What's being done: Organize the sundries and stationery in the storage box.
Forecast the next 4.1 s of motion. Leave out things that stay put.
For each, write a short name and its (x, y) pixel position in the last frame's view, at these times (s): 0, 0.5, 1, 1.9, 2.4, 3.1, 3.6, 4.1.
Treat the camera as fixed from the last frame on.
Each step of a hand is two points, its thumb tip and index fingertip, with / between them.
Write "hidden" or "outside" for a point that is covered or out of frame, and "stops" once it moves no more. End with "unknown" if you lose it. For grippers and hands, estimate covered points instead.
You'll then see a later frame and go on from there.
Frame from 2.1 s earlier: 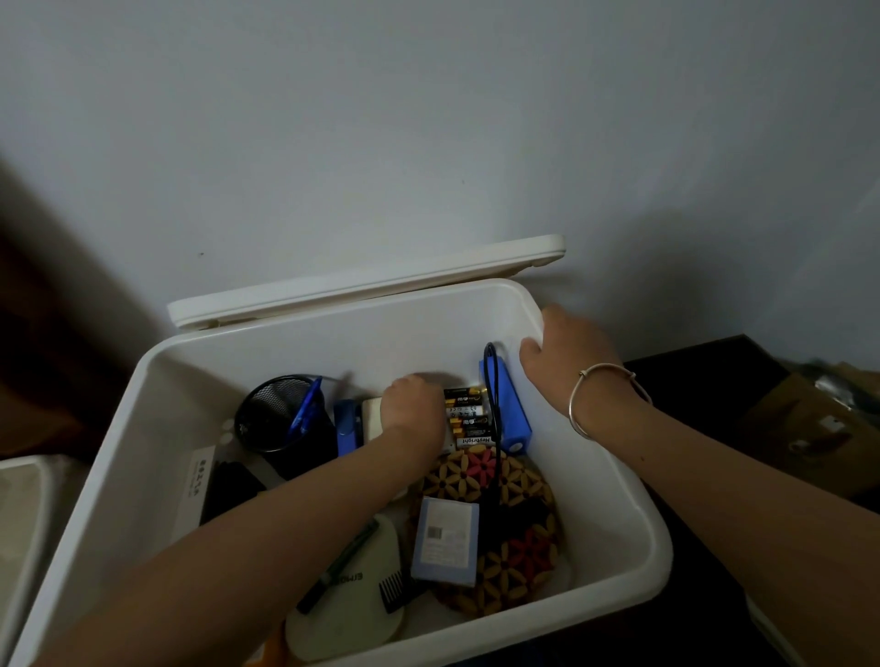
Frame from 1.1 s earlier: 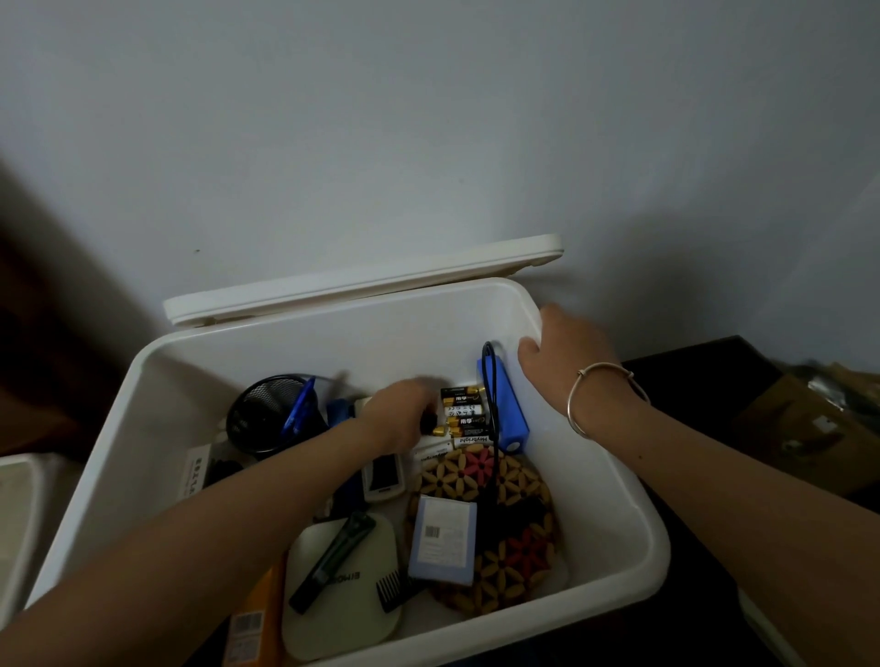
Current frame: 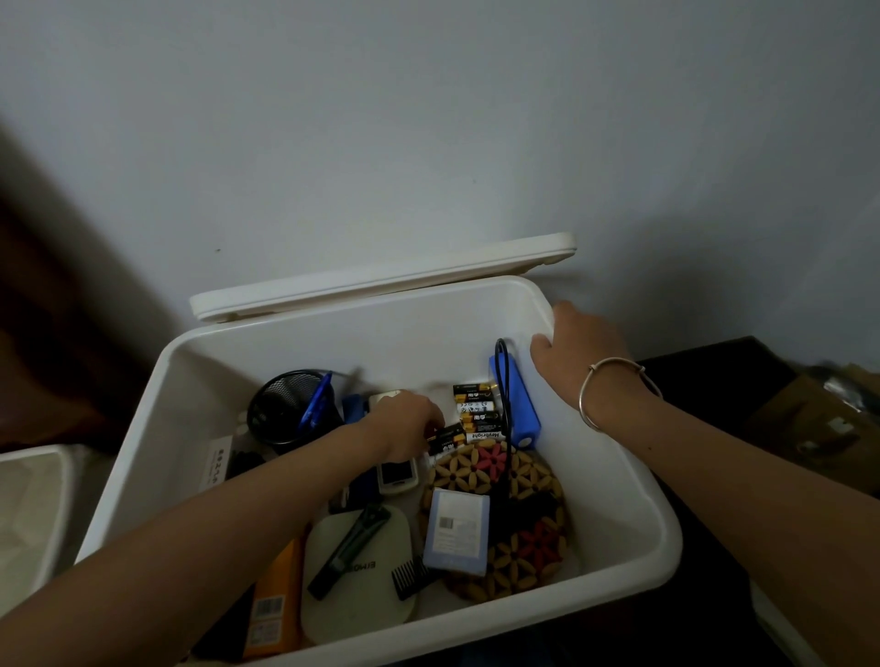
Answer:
dark green tube: (348, 551) (348, 551) (348, 551) (387, 490) (419, 415) (416, 422) stops
left hand: (425, 431)/(441, 425) (428, 424)/(439, 413) (467, 555)/(454, 478) (395, 505)/(375, 513) (428, 425)/(404, 393) (419, 432)/(418, 413) (401, 460)/(409, 414) (374, 434)/(382, 410)

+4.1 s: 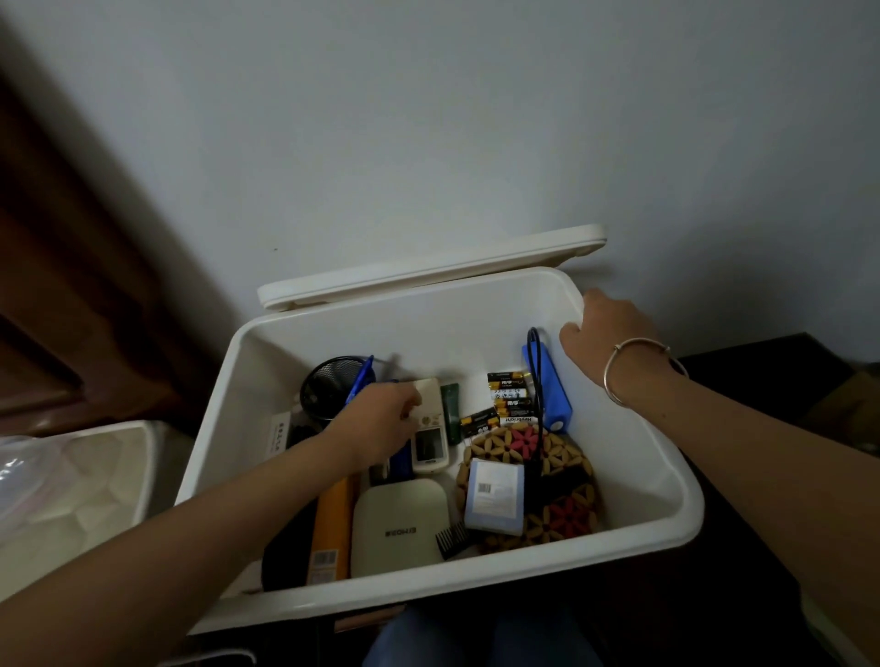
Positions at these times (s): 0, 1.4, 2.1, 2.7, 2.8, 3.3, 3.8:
small light-blue box: (495, 495) (500, 498) (390, 425) (379, 392) (379, 389) (373, 383) (372, 387)
black comb: (529, 492) (529, 492) (529, 492) (529, 492) (529, 492) (490, 465) (499, 478)
left hand: (415, 413)/(422, 393) (504, 534)/(489, 454) (387, 419)/(394, 389) (371, 384)/(375, 357) (369, 382)/(375, 355) (364, 374)/(364, 349) (364, 377)/(367, 353)
right hand: (568, 318)/(584, 315) (571, 318)/(584, 320) (572, 320)/(583, 320) (472, 403)/(477, 388) (453, 433)/(460, 412) (480, 486)/(476, 444) (469, 452)/(482, 454)

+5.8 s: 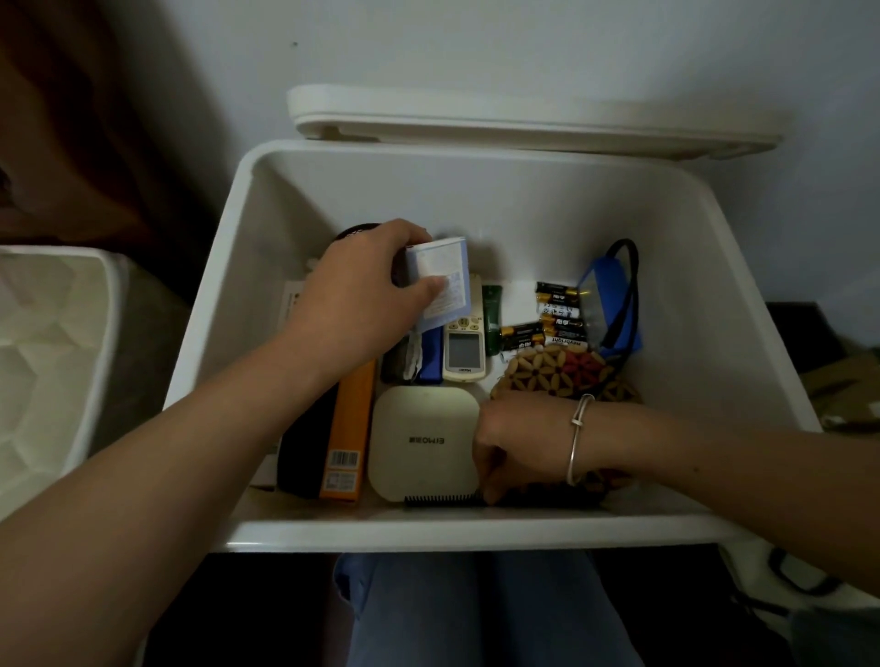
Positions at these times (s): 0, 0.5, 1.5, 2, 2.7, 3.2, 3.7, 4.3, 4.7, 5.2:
small light-blue box: (440, 282) (441, 286) (495, 279) (529, 274) (523, 292) (512, 277) (475, 317) (410, 357) (397, 356) (413, 370)
silver pill blister packs: (410, 358) (410, 358) (410, 358) hidden hidden hidden hidden (341, 355) (344, 356) (409, 331)
left hand: (437, 269)/(431, 225) (439, 272)/(432, 226) (470, 280)/(454, 258) (455, 385)/(457, 322) (450, 383)/(445, 321) (434, 358)/(417, 332) (401, 323)/(406, 327) (333, 321)/(339, 316) (336, 316)/(339, 314) (380, 313)/(380, 303)
right hand: (473, 491)/(477, 486) (487, 496)/(501, 477) (510, 261)/(504, 247) (548, 254)/(544, 263) (541, 276)/(546, 292) (527, 259)/(524, 264) (484, 296)/(487, 297) (406, 317)/(422, 322) (400, 339)/(429, 349) (616, 286)/(625, 279)

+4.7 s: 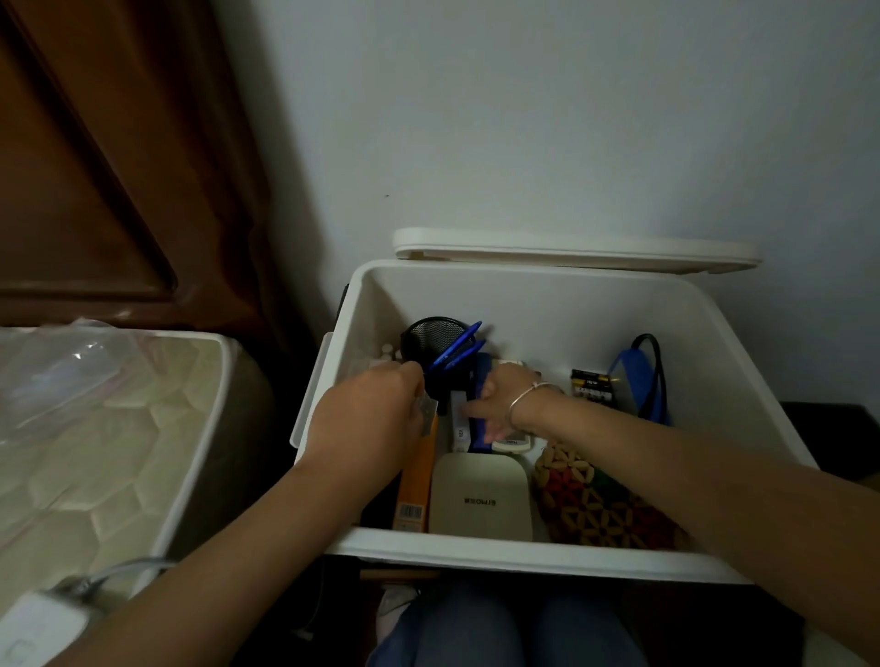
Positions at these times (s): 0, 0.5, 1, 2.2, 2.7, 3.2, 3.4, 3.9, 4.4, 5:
silver pill blister packs: (428, 411) (476, 393) (525, 375) (524, 367) (538, 375) (565, 350) (563, 348) (560, 361) (562, 364) (560, 380)
left hand: (419, 383)/(419, 382) (446, 385)/(446, 378) (506, 367)/(506, 338) (507, 344)/(523, 353) (525, 340)/(549, 347) (470, 422)/(468, 428) (467, 424)/(458, 432) (551, 317)/(535, 338) (547, 354)/(544, 361) (542, 370)/(543, 362)
right hand: (457, 410)/(482, 420) (639, 366)/(646, 361) (527, 378)/(514, 379) (540, 376)/(526, 353) (539, 351)/(528, 364) (579, 332)/(569, 350) (579, 332)/(569, 351) (568, 340)/(563, 354) (710, 321)/(750, 300) (692, 344)/(708, 335)

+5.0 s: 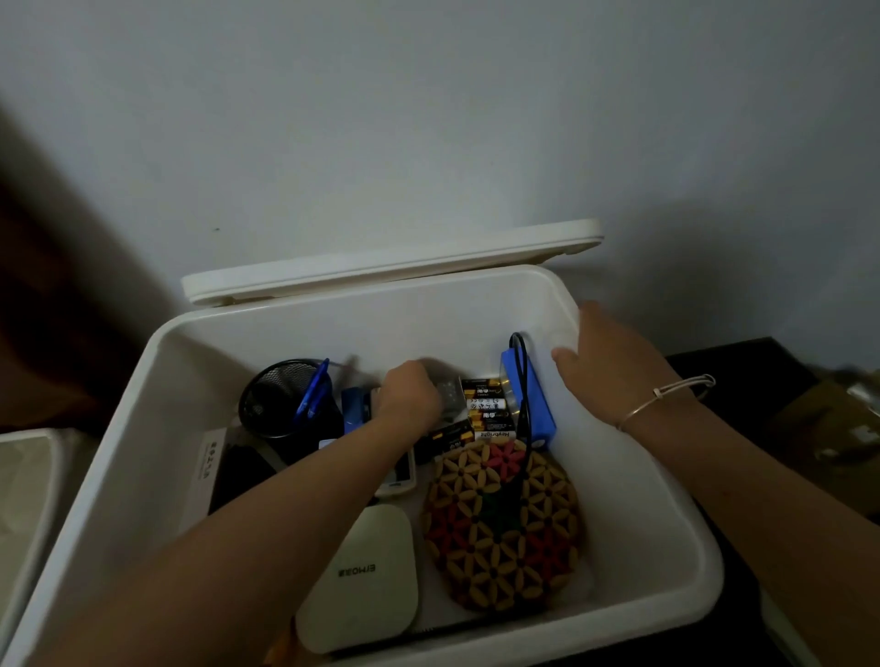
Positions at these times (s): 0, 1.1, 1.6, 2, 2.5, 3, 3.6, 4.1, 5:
silver pill blister packs: (448, 396) (448, 401) (445, 402) (447, 398) (450, 403) (447, 410) (457, 405) stops
left hand: (427, 389)/(430, 378) (434, 406)/(421, 402) (421, 405)/(427, 410) (442, 405)/(431, 401) (435, 407)/(462, 383) (446, 439)/(433, 420) (446, 420)/(435, 405) (445, 409)/(437, 420) (444, 430)/(434, 425)

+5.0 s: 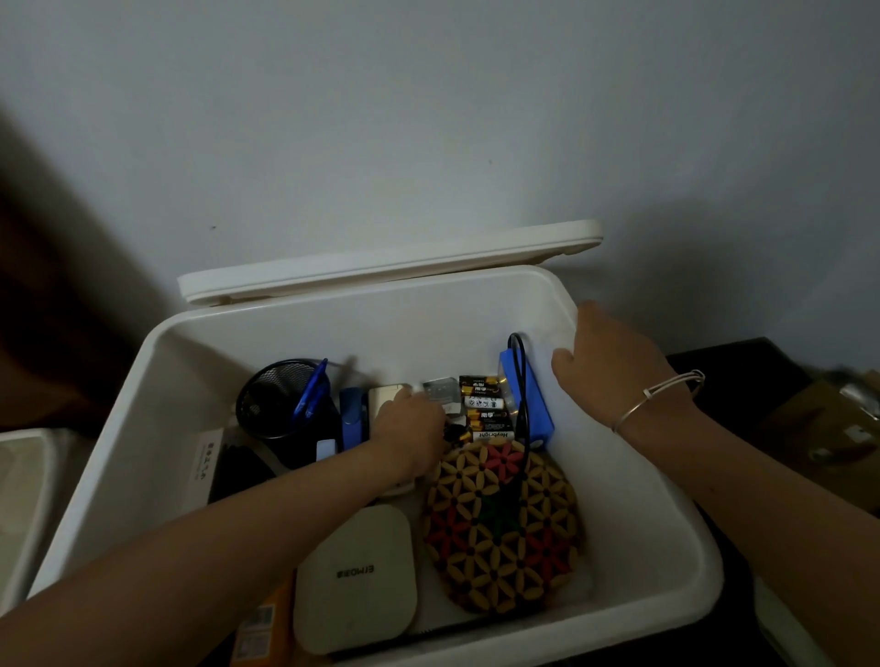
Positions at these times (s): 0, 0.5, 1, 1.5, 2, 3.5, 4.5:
black and gold battery pack: (455, 432) (451, 430) (466, 398) (469, 411) (461, 403) (477, 388) (474, 387)
left hand: (443, 430)/(432, 425) (444, 435)/(419, 439) (454, 400)/(451, 398) (460, 413)/(458, 401) (446, 404)/(444, 404) (458, 404)/(468, 375) (422, 438)/(427, 427)

